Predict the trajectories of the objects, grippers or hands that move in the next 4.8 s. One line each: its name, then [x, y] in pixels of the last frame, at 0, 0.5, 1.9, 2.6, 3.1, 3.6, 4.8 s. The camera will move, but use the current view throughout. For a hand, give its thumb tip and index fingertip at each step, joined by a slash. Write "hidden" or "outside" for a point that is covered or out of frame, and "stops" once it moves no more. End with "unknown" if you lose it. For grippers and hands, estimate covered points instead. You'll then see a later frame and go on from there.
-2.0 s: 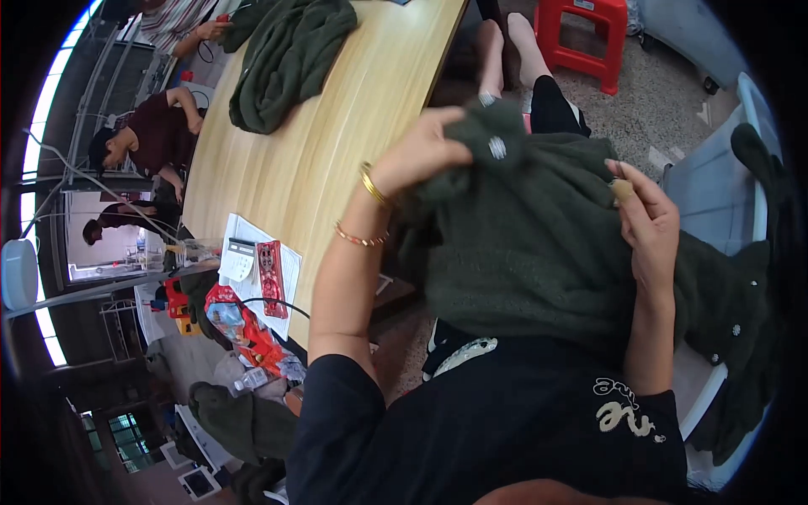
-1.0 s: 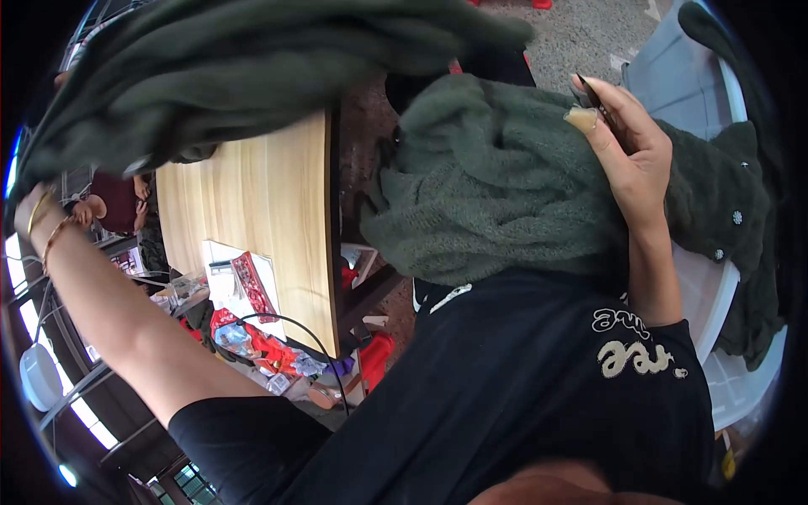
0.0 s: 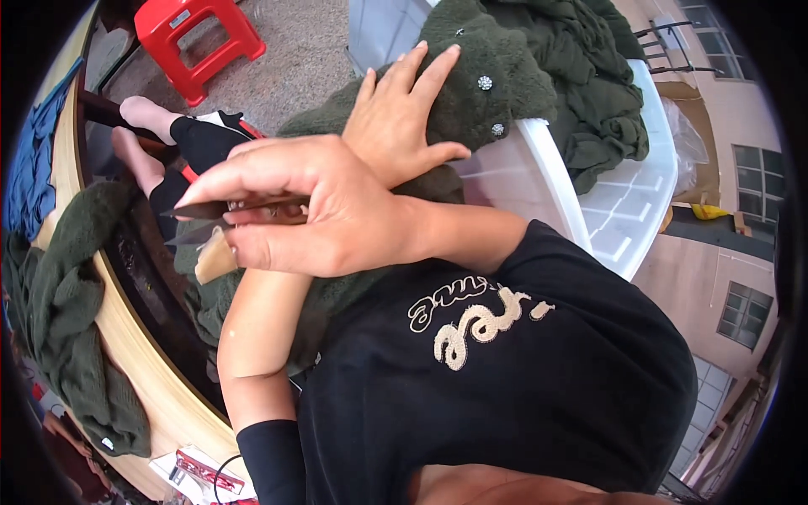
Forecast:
dark green knit cardigan: [379, 133] [277, 278] [267, 309] [254, 309] [251, 304] [264, 299] [267, 315]
black thread snips: [234, 208] [265, 225] [260, 185] [275, 160] [302, 118] [281, 160] [263, 242]
left hand: [456, 145]/[454, 53] [215, 208]/[231, 173] [239, 260]/[221, 251] [238, 298]/[213, 273] [240, 310]/[199, 295] [254, 274]/[221, 250] [248, 271]/[194, 223]
right hand: [234, 261]/[189, 208] [262, 272]/[206, 219] [264, 223]/[248, 203] [275, 193]/[264, 182] [296, 154]/[280, 140] [267, 183]/[249, 150] [283, 248]/[241, 229]

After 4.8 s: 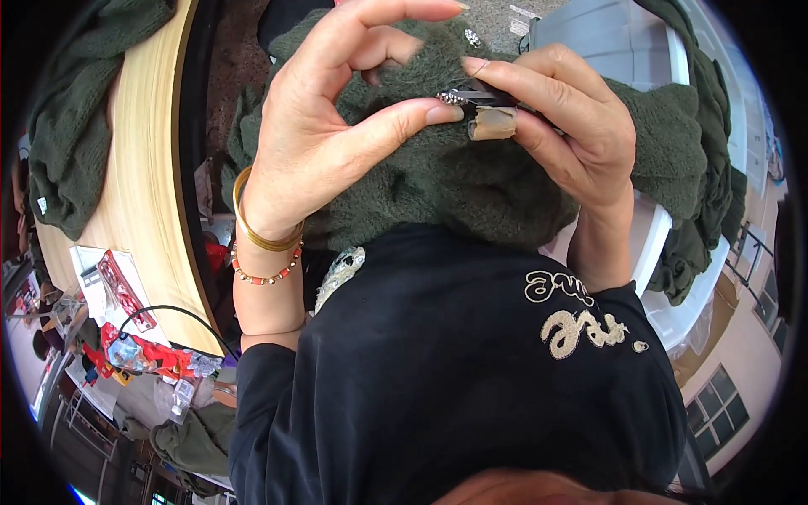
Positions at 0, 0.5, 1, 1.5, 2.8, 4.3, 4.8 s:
dark green knit cardigan: [448, 170] [446, 173] [489, 142] [516, 107] [552, 151] [286, 65] [282, 174]
black thread snips: [486, 96] [491, 89] [601, 84] [680, 112] [739, 147] hidden hidden
left hand: [441, 105]/[425, 5] [438, 108]/[429, 3] [508, 75]/[520, 11] [423, 22]/[464, 3] [545, 124]/[560, 84] unknown
right hand: [501, 121]/[477, 62] [503, 112]/[483, 59] [543, 104]/[539, 84] [642, 107]/[639, 84] [736, 141]/[721, 138] outside unknown

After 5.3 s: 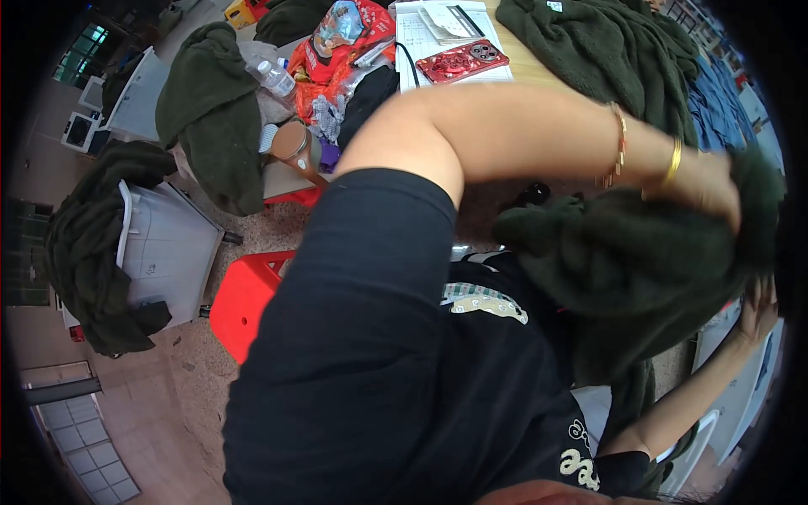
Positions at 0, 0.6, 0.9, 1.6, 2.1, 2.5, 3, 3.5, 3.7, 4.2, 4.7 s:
dark green knit cardigan: [644, 265] [610, 129] [509, 106] [122, 203] [236, 295] [294, 270] stops
black thread snips: hidden [705, 240] hidden hidden hidden [664, 266] hidden hidden hidden hidden hidden
black waist bag: [369, 101] [369, 101] [369, 101] [369, 101] [369, 101] [369, 101] [378, 132] [372, 129] [363, 127] [349, 87] [360, 101]
left hand: [728, 241]/[728, 219] [371, 20]/[395, 4] [164, 133]/[176, 116] [73, 234]/[73, 232] [187, 304]/[182, 302] [359, 204]/[343, 209] [362, 155]/[348, 154] [355, 153]/[346, 142] [332, 137]/[327, 119] [317, 62]/[343, 42] [363, 43]/[383, 46]
right hand: [778, 274]/[770, 243] [714, 246]/[695, 215] [686, 232]/[669, 210] [661, 239]/[651, 221] [657, 242]/[646, 226] [669, 260]/[659, 244] [654, 279]/[647, 264] [652, 279]/[643, 264] [649, 278]/[641, 264] [645, 277]/[637, 264] [637, 281]/[632, 269]

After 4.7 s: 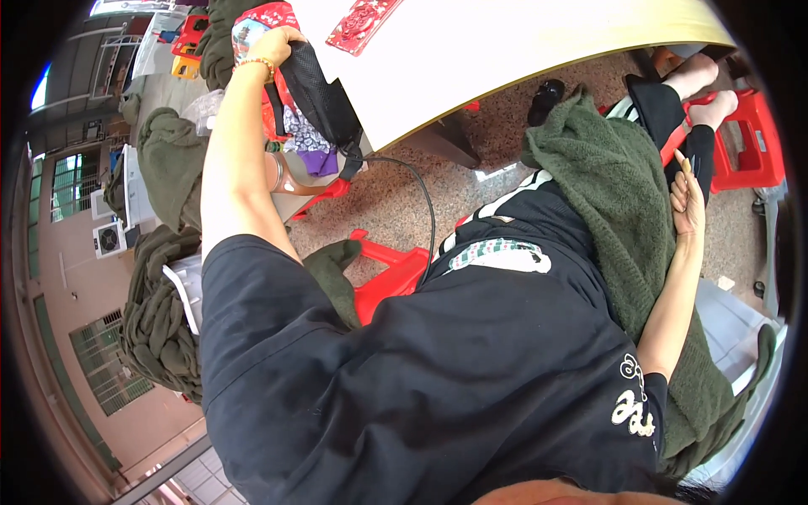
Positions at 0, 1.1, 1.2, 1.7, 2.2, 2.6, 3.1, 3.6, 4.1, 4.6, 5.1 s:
dark green knit cardigan: [619, 208] [619, 208] [645, 276] [633, 253] [628, 256] [612, 233] [640, 303] [652, 371] [727, 244] [649, 190] [646, 207]
black thread snips: hidden [704, 287] [697, 307] [649, 319] [692, 268] [650, 270] [632, 292] [630, 277] [628, 260] [718, 340] [687, 295]
black waist bag: [321, 98] [358, 96] [358, 96] [358, 96] [358, 96] [358, 96] hidden hidden hidden hidden hidden
left hand: [286, 51]/[307, 41] [616, 220]/[654, 199] [625, 246]/[636, 229] [667, 190]/[682, 177] [655, 184]/[666, 186] [615, 155]/[628, 156] [690, 268]/[694, 277] [671, 382]/[657, 385] unknown
right hand: [686, 170]/[677, 155] [695, 280]/[701, 260] [688, 299]/[696, 282] [632, 324]/[634, 321] [677, 259]/[684, 235] [642, 268]/[644, 254] [623, 289]/[633, 270] [606, 287]/[611, 266] [621, 269]/[631, 240] [712, 341]/[708, 325] [674, 283]/[684, 267]

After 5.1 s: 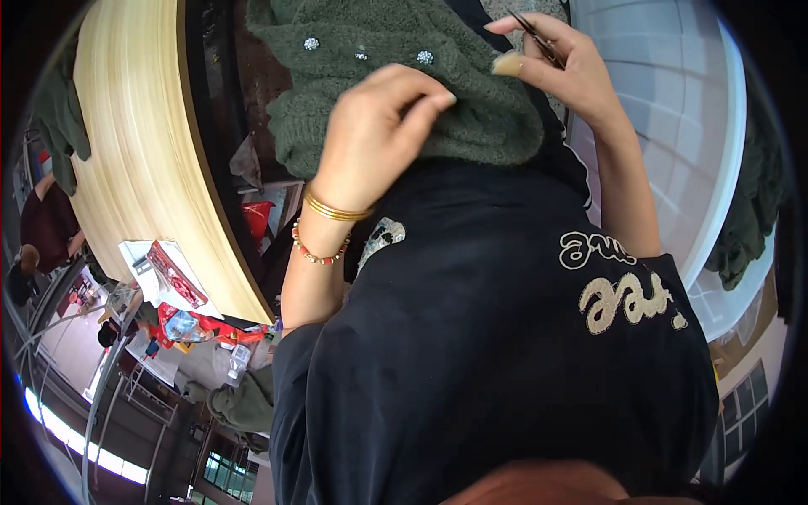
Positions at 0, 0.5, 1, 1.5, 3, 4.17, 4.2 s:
dark green knit cardigan: [391, 69] [408, 76] [378, 80] [372, 88] stops
black thread snips: [540, 43] [521, 49] [526, 57] [526, 63] [494, 49] stops
left hand: [443, 103]/[440, 99] [422, 74]/[418, 67] [489, 50]/[483, 33] [483, 59]/[472, 44] [473, 34]/[474, 38] [485, 39]/[478, 40] [485, 39]/[478, 40]
right hand: [510, 62]/[496, 30] [494, 70]/[484, 57] [494, 83]/[491, 68] [491, 89]/[491, 69] [518, 67]/[508, 41] [514, 58]/[508, 40] [514, 58]/[508, 40]

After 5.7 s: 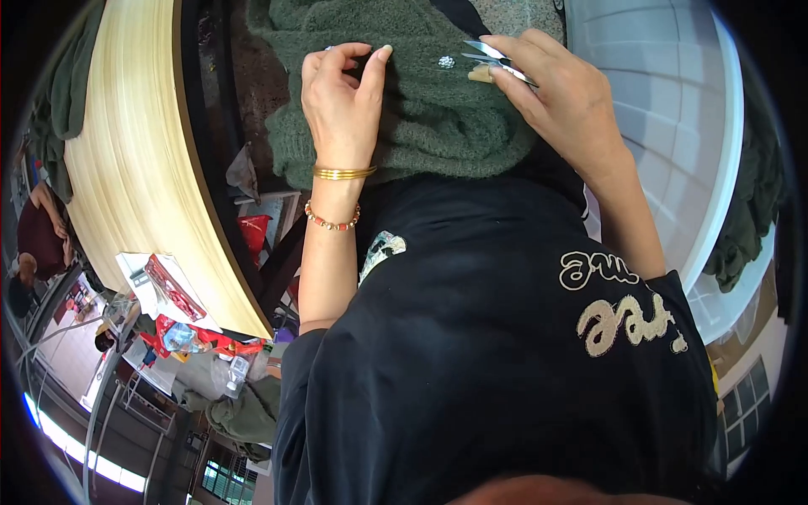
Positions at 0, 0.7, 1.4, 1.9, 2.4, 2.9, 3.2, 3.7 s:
dark green knit cardigan: [404, 95] [390, 113] [381, 113] [374, 100] [387, 106] [374, 117] stops
black thread snips: [495, 59] [402, 59] [393, 60] [404, 57] [403, 50] [351, 58] [340, 60] [342, 58]
left hand: [380, 54]/[362, 53] [365, 55]/[368, 57] [369, 58]/[369, 62] [336, 48]/[316, 51] [342, 54]/[331, 55] [318, 55]/[320, 54] stops
right hand: [497, 69]/[487, 39] [413, 69]/[404, 47] [407, 70]/[400, 50] [416, 67]/[409, 47] [413, 60]/[399, 37] [364, 67]/[349, 46] [352, 68]/[342, 48] [350, 65]/[345, 45]

